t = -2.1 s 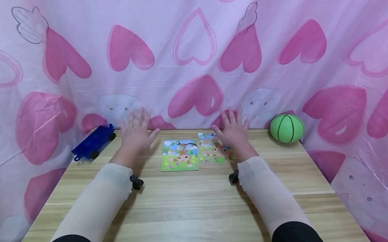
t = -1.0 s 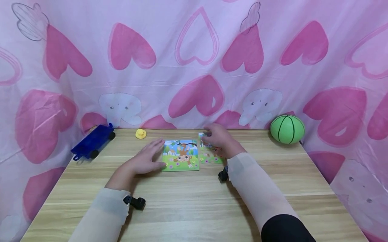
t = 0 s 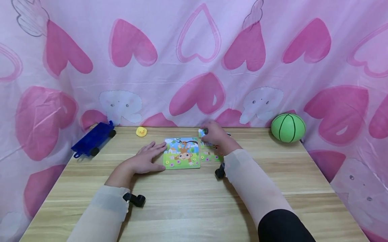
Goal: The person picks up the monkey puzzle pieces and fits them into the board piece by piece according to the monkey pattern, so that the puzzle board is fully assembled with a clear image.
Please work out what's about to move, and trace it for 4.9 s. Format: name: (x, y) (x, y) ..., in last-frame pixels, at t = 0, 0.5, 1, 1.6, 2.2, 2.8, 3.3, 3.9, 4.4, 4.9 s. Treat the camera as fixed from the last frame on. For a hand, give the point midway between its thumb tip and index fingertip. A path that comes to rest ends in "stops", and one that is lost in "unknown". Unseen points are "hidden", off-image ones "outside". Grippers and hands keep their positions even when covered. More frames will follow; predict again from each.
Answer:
blue sky and cloud corner puzzle piece: (202, 133) (197, 132) (180, 138) (171, 142) stops
right hand: (201, 134) (195, 130) (178, 137) (170, 142) (169, 145) (170, 142) (173, 144) (198, 133) (216, 131) (218, 134)

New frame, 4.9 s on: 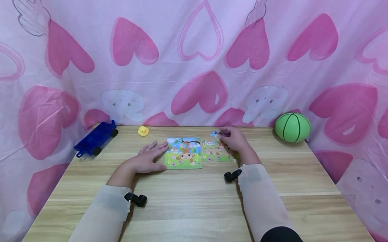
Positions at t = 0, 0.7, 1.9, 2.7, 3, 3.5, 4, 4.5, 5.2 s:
blue puzzle piece with branch and monkey tail: (216, 134) (215, 134) (218, 133) (194, 139) (186, 141) (182, 143) stops
right hand: (220, 133) (220, 133) (221, 132) (193, 137) (185, 139) (182, 142) stops

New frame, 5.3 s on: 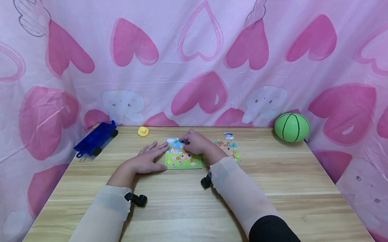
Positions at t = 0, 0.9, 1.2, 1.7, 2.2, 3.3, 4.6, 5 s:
corner puzzle piece with cloud and dark branch: (229, 136) (229, 136) (229, 136) (229, 136) hidden (230, 136) (208, 134) (196, 135)
right hand: (180, 144) (179, 144) (180, 143) (188, 138) (215, 130) (230, 135) (208, 132) (194, 132)

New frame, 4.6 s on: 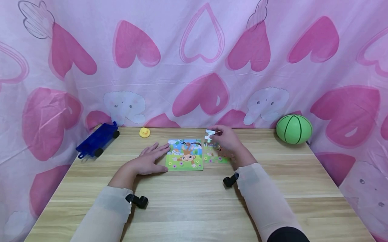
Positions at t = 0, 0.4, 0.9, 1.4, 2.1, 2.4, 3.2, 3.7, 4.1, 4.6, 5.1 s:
corner puzzle piece with cloud and dark branch: (210, 135) (197, 136) (193, 143) stops
right hand: (209, 133) (196, 134) (192, 142) (193, 143) (193, 144) (193, 144) (191, 146) (191, 146) (192, 143) (207, 139) (211, 144)

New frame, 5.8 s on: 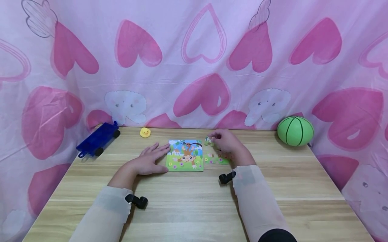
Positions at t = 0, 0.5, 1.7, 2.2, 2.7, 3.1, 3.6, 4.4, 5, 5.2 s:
puzzle piece with white house and fence: (209, 141) (190, 145) (176, 153) stops
right hand: (210, 139) (192, 141) (174, 155) (174, 155) (174, 153) (185, 138) (221, 137) (223, 146) (223, 145) (223, 142)

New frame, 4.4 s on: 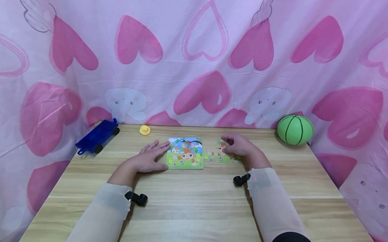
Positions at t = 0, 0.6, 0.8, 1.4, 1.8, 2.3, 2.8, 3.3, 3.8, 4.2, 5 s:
puzzle piece with orange monkey face: (223, 145) (222, 143) (221, 141) (199, 147) (188, 149) (185, 151) stops
right hand: (223, 144) (223, 143) (223, 140) (199, 142) (185, 143) (185, 148) (185, 149) (183, 152) (185, 147) (209, 133) (234, 143)

